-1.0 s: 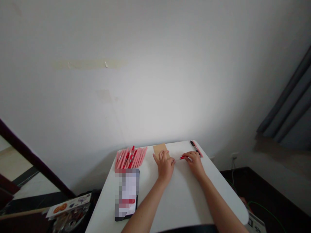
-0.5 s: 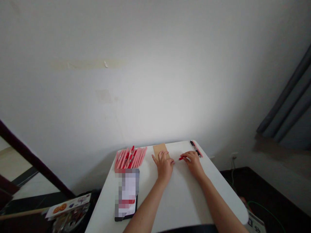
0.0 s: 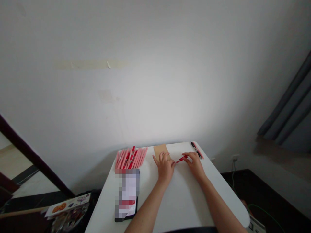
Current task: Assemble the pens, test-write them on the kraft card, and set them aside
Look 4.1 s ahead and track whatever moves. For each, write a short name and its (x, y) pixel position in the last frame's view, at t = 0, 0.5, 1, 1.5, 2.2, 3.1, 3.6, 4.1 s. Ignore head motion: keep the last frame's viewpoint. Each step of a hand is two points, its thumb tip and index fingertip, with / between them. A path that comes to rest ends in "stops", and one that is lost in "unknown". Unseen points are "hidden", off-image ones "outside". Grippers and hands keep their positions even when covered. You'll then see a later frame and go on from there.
red ink pen refill: (177, 162) (177, 162) (176, 161) (175, 160) (174, 159) (164, 156) (164, 156) (167, 156)
left hand: (175, 164)/(175, 163) (174, 164)/(175, 163) (174, 164)/(174, 163) (172, 163)/(173, 162) (171, 163)/(172, 161) (163, 158)/(163, 157) (163, 158)/(163, 158) (166, 160)/(166, 159)

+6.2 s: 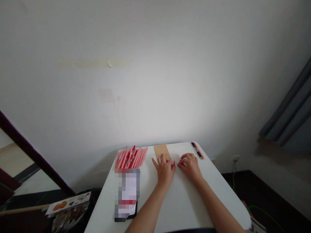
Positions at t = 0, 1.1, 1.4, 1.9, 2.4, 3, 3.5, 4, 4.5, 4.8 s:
left hand: (173, 165)/(173, 165) (173, 165)/(173, 165) (165, 159)/(166, 157) (157, 160)/(157, 155) (158, 161)/(159, 157) (158, 160)/(158, 156) (157, 161)/(158, 156) (171, 162)/(171, 160) (175, 165)/(173, 163) (173, 165)/(173, 163)
right hand: (179, 164)/(179, 164) (178, 163)/(179, 164) (184, 159)/(181, 157) (188, 161)/(184, 158) (188, 159)/(184, 158) (179, 164)/(178, 165) (181, 162)/(180, 163) (183, 158)/(183, 159) stops

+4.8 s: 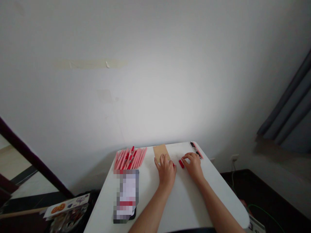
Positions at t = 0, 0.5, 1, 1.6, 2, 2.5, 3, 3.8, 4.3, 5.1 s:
red ink pen refill: (173, 164) (175, 163) (174, 162) (175, 162) (175, 162) (175, 162) (175, 162) (175, 162) (172, 160) (170, 159)
left hand: (173, 165)/(173, 164) (172, 165)/(173, 164) (171, 164)/(171, 163) (171, 164)/(172, 163) (172, 164)/(173, 163) (172, 164)/(172, 162) (171, 164)/(172, 162) (172, 164)/(173, 161) (170, 162)/(171, 160) (168, 161)/(168, 159)

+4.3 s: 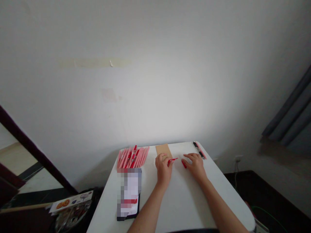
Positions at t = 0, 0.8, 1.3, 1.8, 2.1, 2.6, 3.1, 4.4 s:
clear pen barrel with red grip: (184, 164) (186, 158) (185, 158) (184, 159) (183, 160) (183, 159) (184, 157) (185, 159)

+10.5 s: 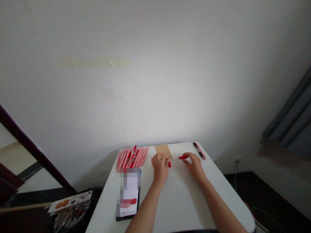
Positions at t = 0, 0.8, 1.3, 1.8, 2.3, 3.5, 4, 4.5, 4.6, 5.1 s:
left hand: (168, 160)/(169, 160) (168, 160)/(169, 160) (167, 159)/(168, 159) (167, 160)/(168, 161) (167, 160)/(167, 160) (170, 160)/(170, 161) (170, 161)/(170, 161) (170, 167)/(168, 159) stops

